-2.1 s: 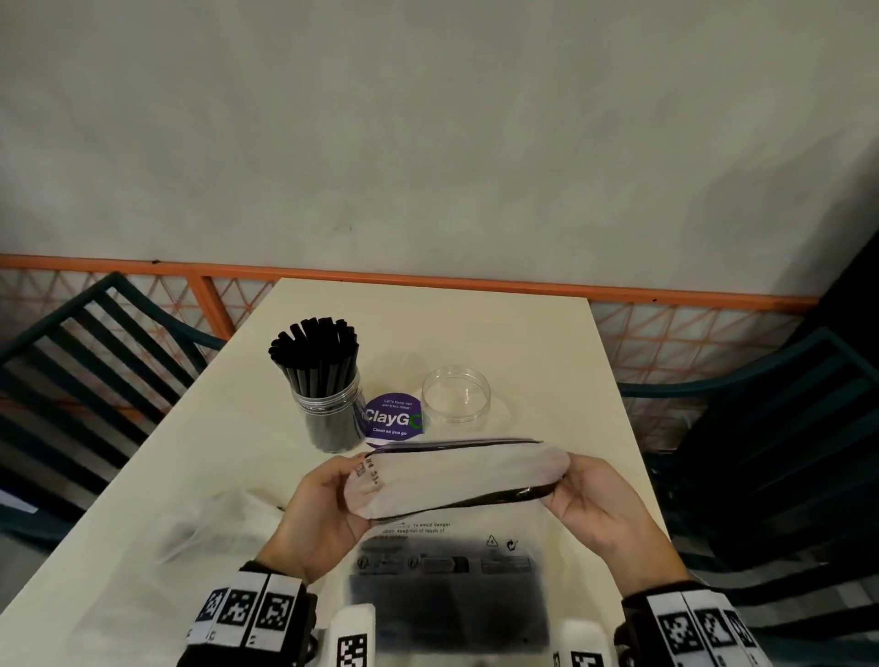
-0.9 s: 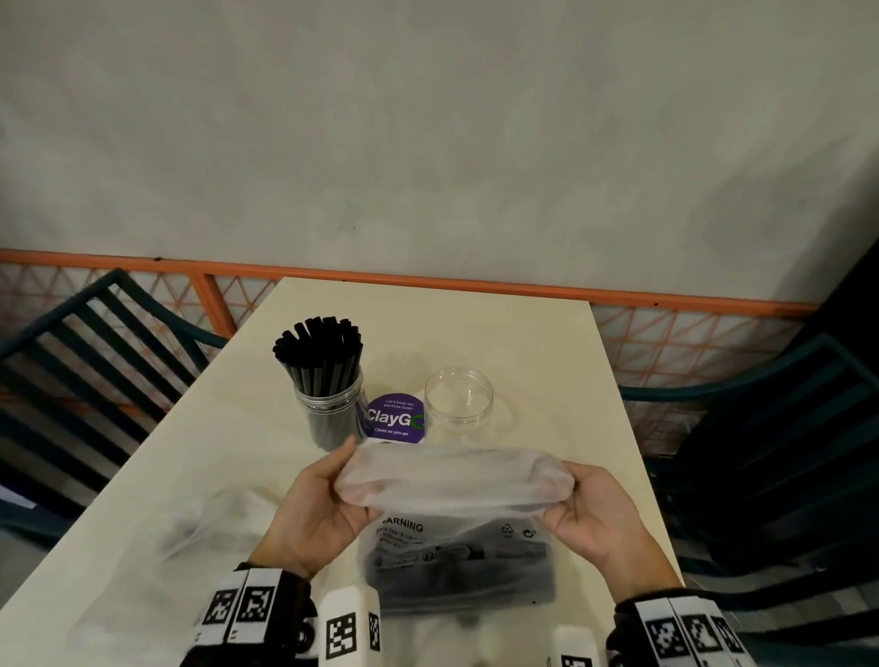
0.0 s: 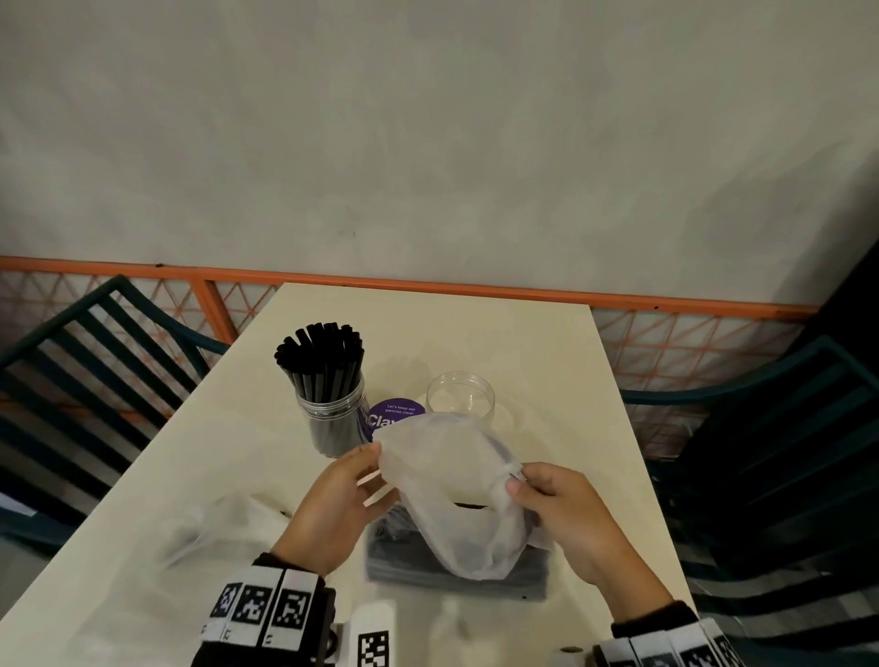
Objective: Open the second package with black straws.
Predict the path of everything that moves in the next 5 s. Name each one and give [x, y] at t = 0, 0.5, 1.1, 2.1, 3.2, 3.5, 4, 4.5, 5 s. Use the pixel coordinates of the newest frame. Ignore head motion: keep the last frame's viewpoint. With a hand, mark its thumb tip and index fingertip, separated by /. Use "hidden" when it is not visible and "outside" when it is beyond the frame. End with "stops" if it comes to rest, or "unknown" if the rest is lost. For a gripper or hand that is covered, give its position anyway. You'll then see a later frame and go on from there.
frosted plastic bag with warning print: [453, 509] [465, 520] [475, 512] [466, 506] [485, 540] [473, 537] [469, 535] [485, 533] [465, 535]
bundle of thin black straws: [453, 564] [462, 551] [479, 535] [469, 521] [480, 567] [466, 560] [467, 540] [497, 540] [465, 528]
left hand: [379, 446]/[399, 445] [374, 458]/[389, 479] [399, 497]/[397, 481] [406, 531]/[401, 469] [397, 513]/[409, 518] [411, 525]/[411, 525] [402, 507]/[373, 475] [390, 546]/[390, 531] [372, 497]/[385, 512]
right hand: [510, 483]/[504, 500] [538, 476]/[547, 471] [553, 475]/[536, 474] [556, 485]/[536, 470] [565, 493]/[538, 498] [557, 535]/[559, 500] [540, 531]/[528, 535] [581, 511]/[579, 507] [556, 545]/[551, 525]

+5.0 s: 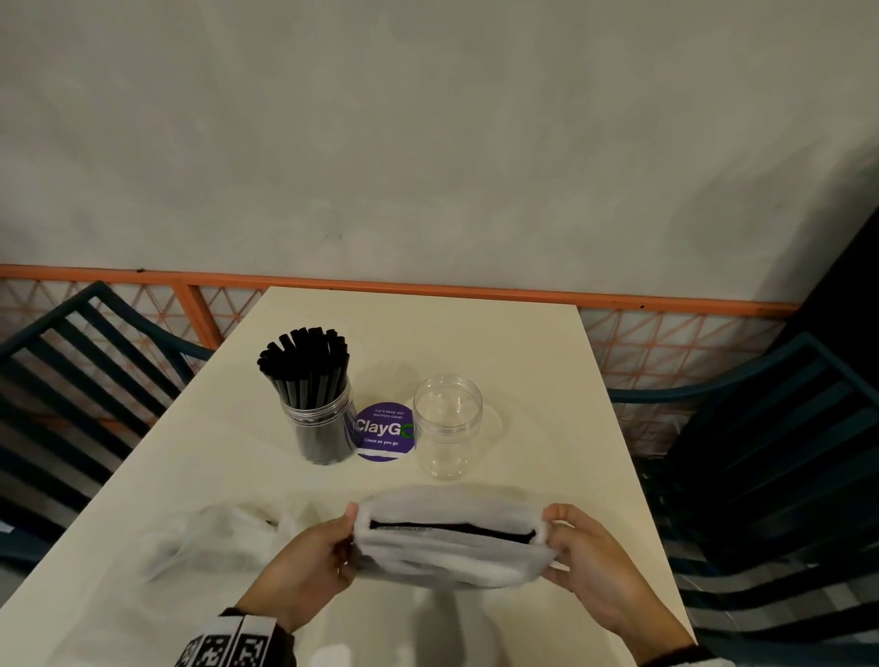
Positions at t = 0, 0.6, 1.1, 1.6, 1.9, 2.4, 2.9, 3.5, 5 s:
frosted plastic bag with warning print: [453, 540] [456, 553] [441, 550] [440, 547] [454, 543] [442, 538] [470, 509] [470, 510] [460, 510]
bundle of thin black straws: [453, 534] [466, 558] [441, 544] [437, 532] [453, 524] [443, 498] [459, 500] [463, 505] [493, 496]
left hand: [358, 504]/[371, 520] [388, 544]/[394, 549] [363, 517]/[371, 511] [370, 514]/[379, 482] [369, 522]/[400, 491] [423, 489]/[451, 459] [423, 469]/[420, 414] [401, 475]/[404, 487] [419, 462]/[421, 478]
right hand: [545, 548]/[540, 528] [541, 565]/[540, 542] [505, 569]/[480, 560] [512, 557]/[471, 530] [533, 533]/[501, 512] [431, 515]/[432, 460] [491, 521]/[488, 492] [496, 505]/[497, 498] [476, 495]/[477, 474]

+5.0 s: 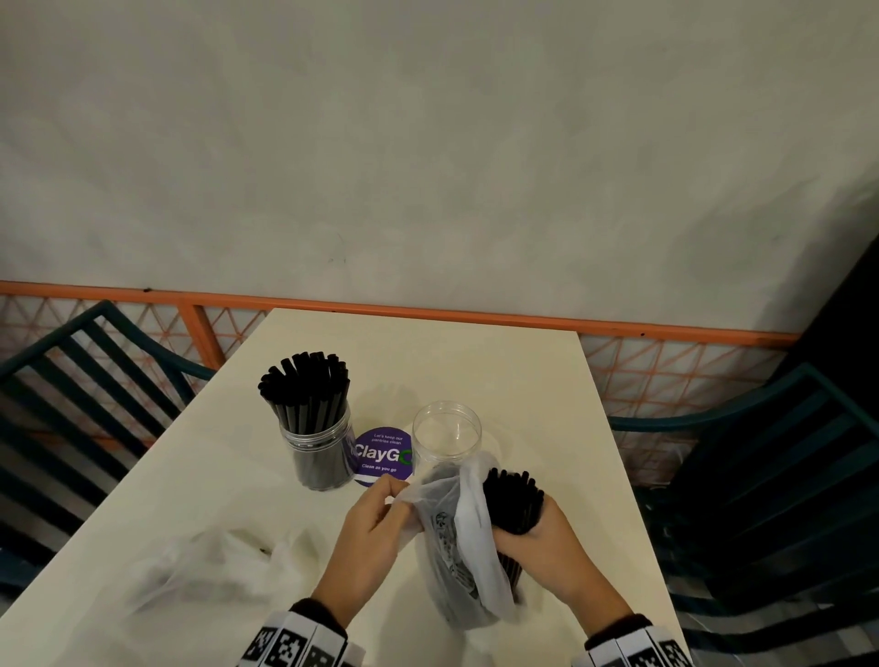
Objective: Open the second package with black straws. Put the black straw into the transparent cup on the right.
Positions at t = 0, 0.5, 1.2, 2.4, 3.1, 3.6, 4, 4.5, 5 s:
frosted plastic bag with warning print: [457, 543] [459, 544] [445, 540] [424, 564] [444, 546] [433, 515] [444, 521] [453, 524] [451, 524]
bundle of thin black straws: [492, 529] [493, 528] [493, 523] [450, 520] [435, 493] [420, 462] [432, 459] [446, 455] [444, 464]
left hand: [417, 492]/[418, 509] [437, 508]/[427, 522] [406, 521]/[422, 510] [385, 494]/[398, 478] [401, 521]/[370, 483] [398, 490]/[366, 497] [448, 525]/[399, 513] [463, 543]/[448, 518] [466, 545]/[478, 533]
right hand: [474, 528]/[475, 506] [474, 541]/[466, 497] [473, 537]/[478, 492] [439, 599]/[452, 491] [486, 536]/[496, 515] [464, 530]/[477, 510] [484, 532]/[494, 529] [479, 509]/[485, 514] [452, 567]/[470, 521]

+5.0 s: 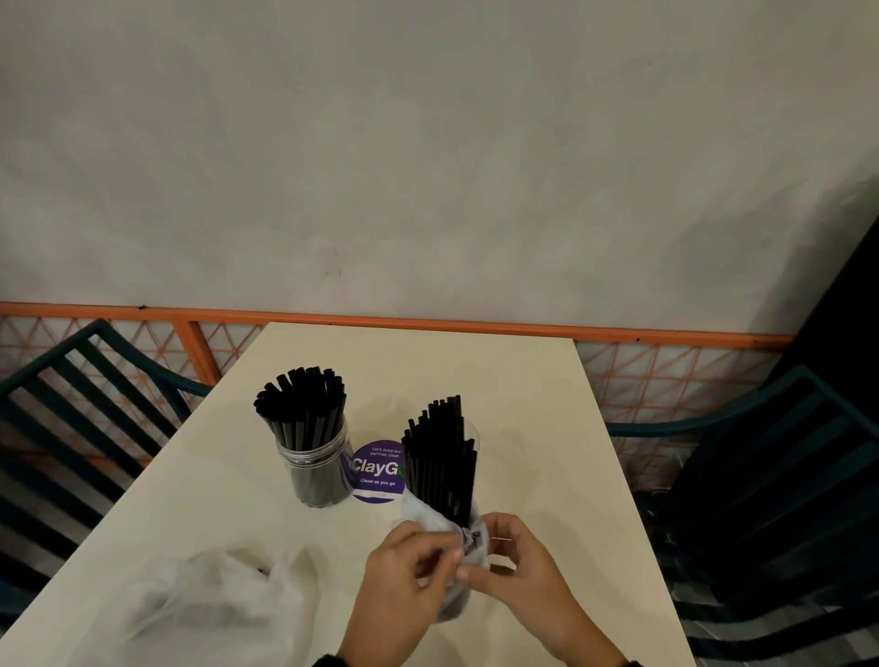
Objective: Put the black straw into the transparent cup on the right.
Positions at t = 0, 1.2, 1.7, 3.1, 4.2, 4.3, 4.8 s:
frosted plastic bag with warning print: [450, 539] [484, 583] [473, 589] [535, 366] [463, 366] [460, 343] [389, 387]
bundle of thin black straws: [442, 479] [468, 492] [458, 513] [467, 414] [450, 442] stops
left hand: [466, 561]/[478, 548] [493, 502]/[485, 495] [475, 519]/[459, 481] [481, 445]/[437, 401] [412, 402]/[412, 377] [404, 380]/[403, 361] [294, 416]/[287, 427]
right hand: [453, 584]/[470, 536] [470, 598]/[481, 585] [463, 616]/[464, 582] [496, 394]/[487, 381] [489, 436]/[459, 424] [496, 407]/[470, 387] [490, 401]/[496, 389]

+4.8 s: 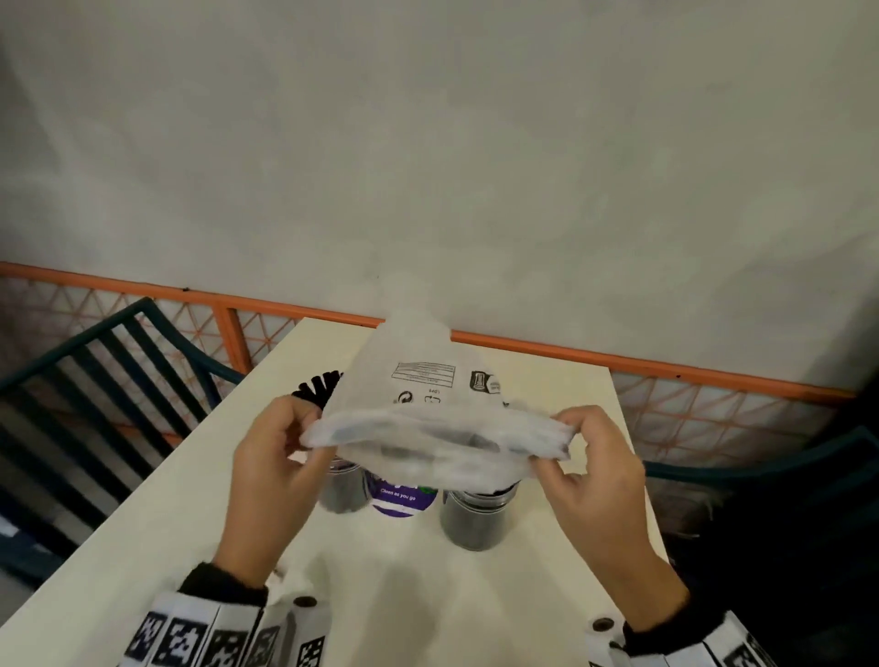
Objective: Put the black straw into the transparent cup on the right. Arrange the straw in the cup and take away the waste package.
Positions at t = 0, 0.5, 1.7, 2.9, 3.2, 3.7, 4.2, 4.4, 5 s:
frosted plastic bag with warning print: [429, 408] [346, 567] [297, 617] [292, 649] [275, 623] [221, 567] stops
bundle of thin black straws: [478, 506] [478, 506] [478, 506] [478, 506] [478, 506] [478, 506] [486, 445] [483, 447] [491, 448]
left hand: [333, 431]/[324, 440] [218, 632]/[204, 645] [61, 599]/[56, 591] outside/[174, 653] [86, 621]/[142, 516] [475, 538]/[427, 438] [509, 472]/[481, 396] [506, 470]/[484, 406] [510, 487]/[490, 398]
right hand: [538, 440]/[547, 429] [385, 588]/[382, 539] [318, 603]/[309, 612] [204, 657]/[208, 664] [412, 592]/[402, 583] [500, 534]/[548, 454] [457, 461]/[499, 397] [462, 463]/[484, 415] [456, 461]/[487, 402]

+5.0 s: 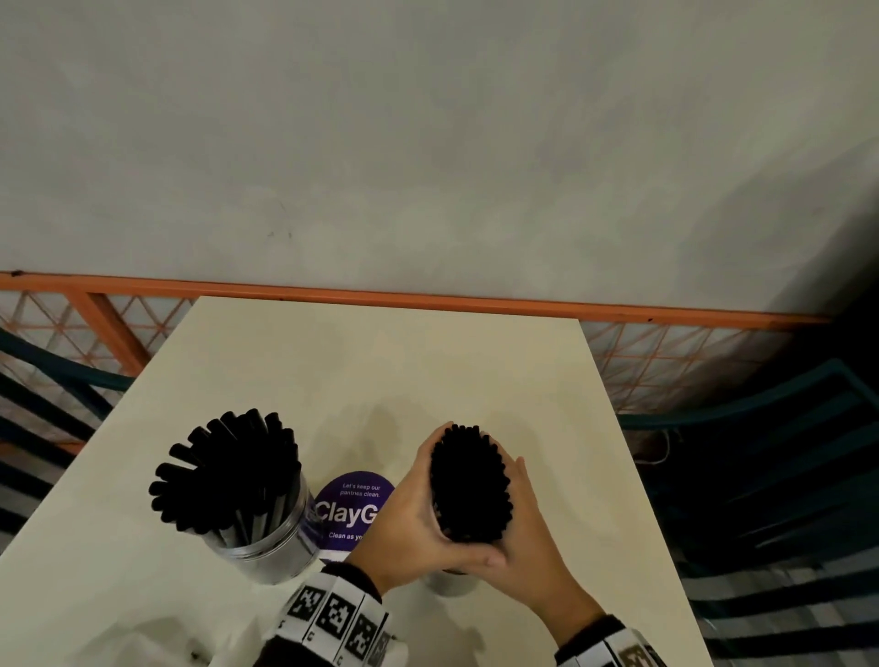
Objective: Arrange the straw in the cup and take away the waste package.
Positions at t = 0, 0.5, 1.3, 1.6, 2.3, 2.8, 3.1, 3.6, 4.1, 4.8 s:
bundle of thick black straws: [233, 481] [233, 481] [233, 481] [233, 481] [233, 481] [239, 478] [237, 479] [242, 479] [254, 475] [248, 480]
left hand: [503, 557]/[461, 425] [505, 525]/[465, 444] [496, 523]/[471, 455] [496, 531]/[468, 461] [296, 620]/[221, 513] [223, 566]/[205, 420] [257, 526]/[212, 430] [257, 540]/[237, 433] [266, 525]/[245, 451] outside/[135, 530]
right hand: [425, 534]/[460, 436] [425, 518]/[449, 445] [420, 523]/[436, 449] [424, 529]/[434, 460] [400, 646]/[412, 658] [182, 557]/[280, 425] [191, 532]/[238, 430] [183, 537]/[228, 438] [206, 524]/[256, 438] [244, 627]/[334, 514]

